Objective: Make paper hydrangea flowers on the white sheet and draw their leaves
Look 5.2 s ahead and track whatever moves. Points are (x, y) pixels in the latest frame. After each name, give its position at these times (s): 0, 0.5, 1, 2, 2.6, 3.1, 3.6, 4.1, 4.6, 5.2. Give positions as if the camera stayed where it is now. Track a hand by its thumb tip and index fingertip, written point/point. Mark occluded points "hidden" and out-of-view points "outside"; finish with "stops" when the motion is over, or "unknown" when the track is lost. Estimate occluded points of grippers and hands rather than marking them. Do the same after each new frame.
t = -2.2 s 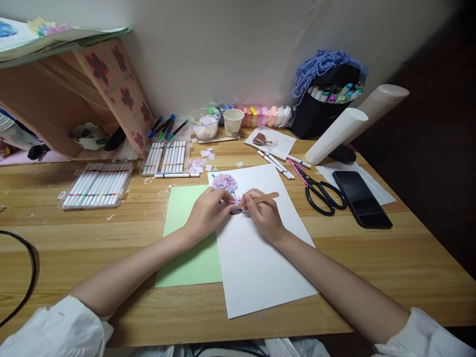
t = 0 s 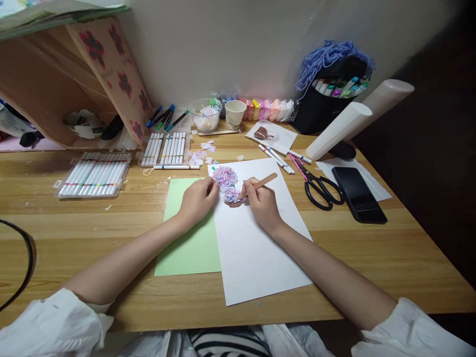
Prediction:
wooden sculpting stick: (260, 184) (270, 182) (269, 182) (266, 191) (264, 196) (264, 193) (260, 190) (256, 188) (256, 190) (268, 181)
left hand: (217, 184)/(215, 194) (222, 190)/(224, 184) (219, 183)/(220, 183) (232, 200)/(228, 197) (232, 196)/(232, 194) (222, 186)/(221, 186) (223, 186)/(222, 187) (223, 187)/(222, 188) (223, 187)/(221, 188) (200, 155)/(199, 157)
right hand: (246, 182)/(244, 196) (264, 171)/(260, 186) (264, 173)/(260, 188) (257, 184)/(251, 202) (248, 189)/(243, 203) (251, 186)/(246, 201) (248, 185)/(244, 200) (241, 186)/(240, 199) (241, 186)/(240, 200) (264, 169)/(257, 184)

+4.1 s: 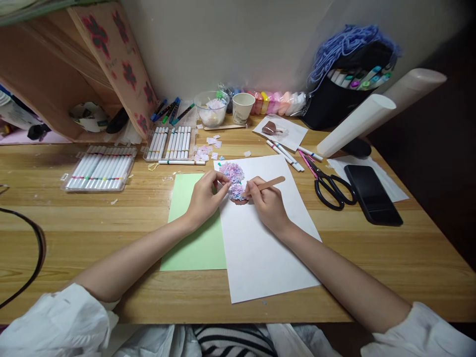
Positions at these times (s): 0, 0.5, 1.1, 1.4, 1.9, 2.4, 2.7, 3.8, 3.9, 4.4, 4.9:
wooden sculpting stick: (265, 185) (264, 187) (277, 178) (277, 178) (278, 178) (279, 178) (279, 178) (279, 178) (279, 178) (279, 178) (283, 175)
left hand: (229, 183)/(228, 184) (229, 183)/(227, 184) (206, 150)/(205, 152) (213, 154)/(209, 154) (213, 142)/(212, 144) (215, 144)/(213, 148) (212, 147)/(211, 149) (217, 145)/(215, 148) (216, 143)/(215, 148) (217, 143)/(216, 147) (220, 147)/(220, 150)
right hand: (249, 183)/(247, 197) (249, 183)/(247, 197) (273, 166)/(265, 181) (273, 167)/(266, 183) (274, 166)/(265, 183) (274, 166)/(266, 183) (274, 167)/(266, 183) (275, 166)/(267, 182) (274, 166)/(267, 182) (275, 166)/(267, 182) (276, 165)/(265, 172)

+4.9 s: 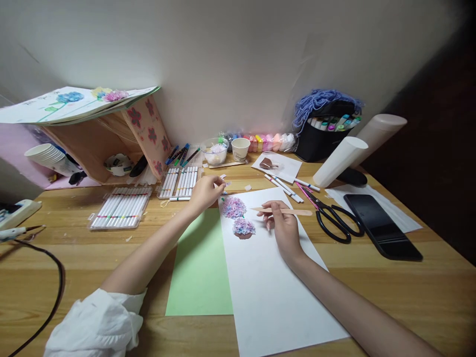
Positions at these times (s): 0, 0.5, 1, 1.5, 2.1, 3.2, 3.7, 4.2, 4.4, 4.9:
wooden sculpting stick: (281, 210) (287, 211) (287, 215) (285, 215) (283, 218) (277, 235) (270, 248) (265, 244) stops
small lilac paper petal: (224, 178) (237, 189) (261, 202) (261, 205) (259, 209) (241, 238) (238, 235) stops
left hand: (224, 184)/(225, 187) (237, 189)/(237, 193) (258, 199)/(257, 204) (259, 201)/(260, 202) (257, 204)/(255, 207) (235, 240)/(233, 243) (232, 236)/(231, 239) stops
right hand: (273, 201)/(265, 207) (278, 201)/(266, 199) (272, 201)/(278, 204) (268, 204)/(279, 208) (265, 207)/(275, 209) (277, 222)/(258, 226) (253, 235)/(252, 249) (249, 235)/(251, 248) (248, 229)/(251, 243) (251, 229)/(251, 242)

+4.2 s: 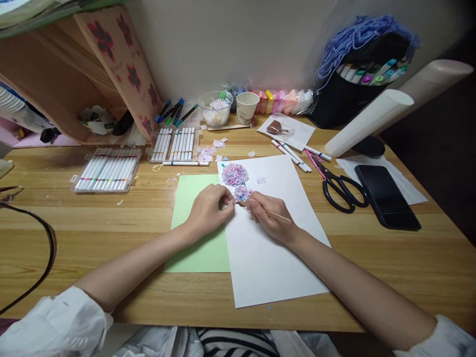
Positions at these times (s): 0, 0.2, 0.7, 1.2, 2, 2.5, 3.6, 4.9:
wooden sculpting stick: (268, 211) (267, 208) (269, 209) (299, 196) (311, 192) (311, 191) (282, 187) (274, 212)
small lilac paper petal: (262, 180) (262, 180) (262, 180) (262, 180) (262, 180) (258, 179) (255, 181) (238, 202)
left hand: (231, 202)/(230, 204) (230, 201)/(230, 204) (230, 202)/(229, 205) (228, 177)/(232, 185) (253, 169)/(250, 169) (256, 177)/(254, 181) (252, 181)/(250, 184) (231, 203)/(233, 199)
right hand: (251, 201)/(252, 214) (251, 195)/(252, 210) (253, 195)/(251, 209) (300, 178)/(283, 198) (316, 171)/(295, 191) (318, 171)/(297, 190) (266, 177)/(266, 178) (258, 198)/(255, 215)

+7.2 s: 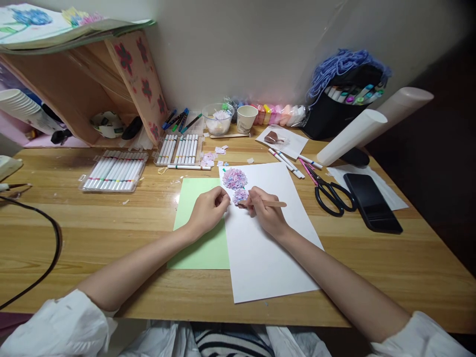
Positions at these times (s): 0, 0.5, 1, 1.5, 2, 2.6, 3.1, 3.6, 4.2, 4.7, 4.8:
wooden sculpting stick: (266, 203) (281, 199) (284, 200) (284, 200) (284, 201) (283, 201) (271, 211) (269, 210) (270, 213) (273, 215) (274, 215)
small lilac paper petal: hidden hidden hidden (217, 148) (229, 187) (235, 210) (241, 201) (236, 198) (237, 207) (239, 206) (240, 209)
left hand: (226, 198)/(229, 203) (214, 160)/(213, 165) (219, 150)/(217, 152) (215, 142)/(217, 145) (234, 180)/(232, 184) (235, 207)/(236, 206) (238, 204)/(241, 200) (232, 196)/(234, 195) (224, 194)/(225, 195) (234, 209)/(231, 211) (237, 211)/(233, 214)
right hand: (251, 190)/(251, 207) (274, 184)/(264, 203) (277, 183)/(265, 203) (277, 182)/(266, 203) (280, 182)/(266, 203) (275, 183)/(264, 204) (256, 198)/(253, 217) (254, 197)/(251, 214) (256, 200)/(254, 217) (260, 201)/(256, 219) (261, 201)/(256, 219)

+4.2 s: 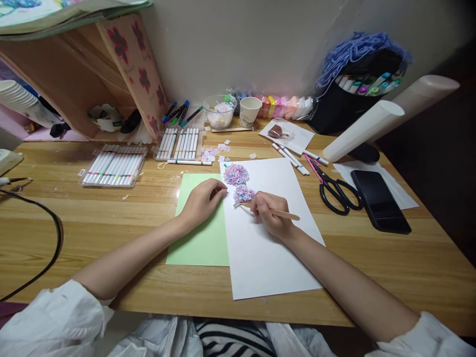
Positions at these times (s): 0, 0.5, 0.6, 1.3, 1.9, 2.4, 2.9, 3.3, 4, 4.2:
left hand: (224, 191)/(226, 192) (235, 206)/(232, 208) (237, 208)/(234, 211) (234, 204)/(232, 207) stops

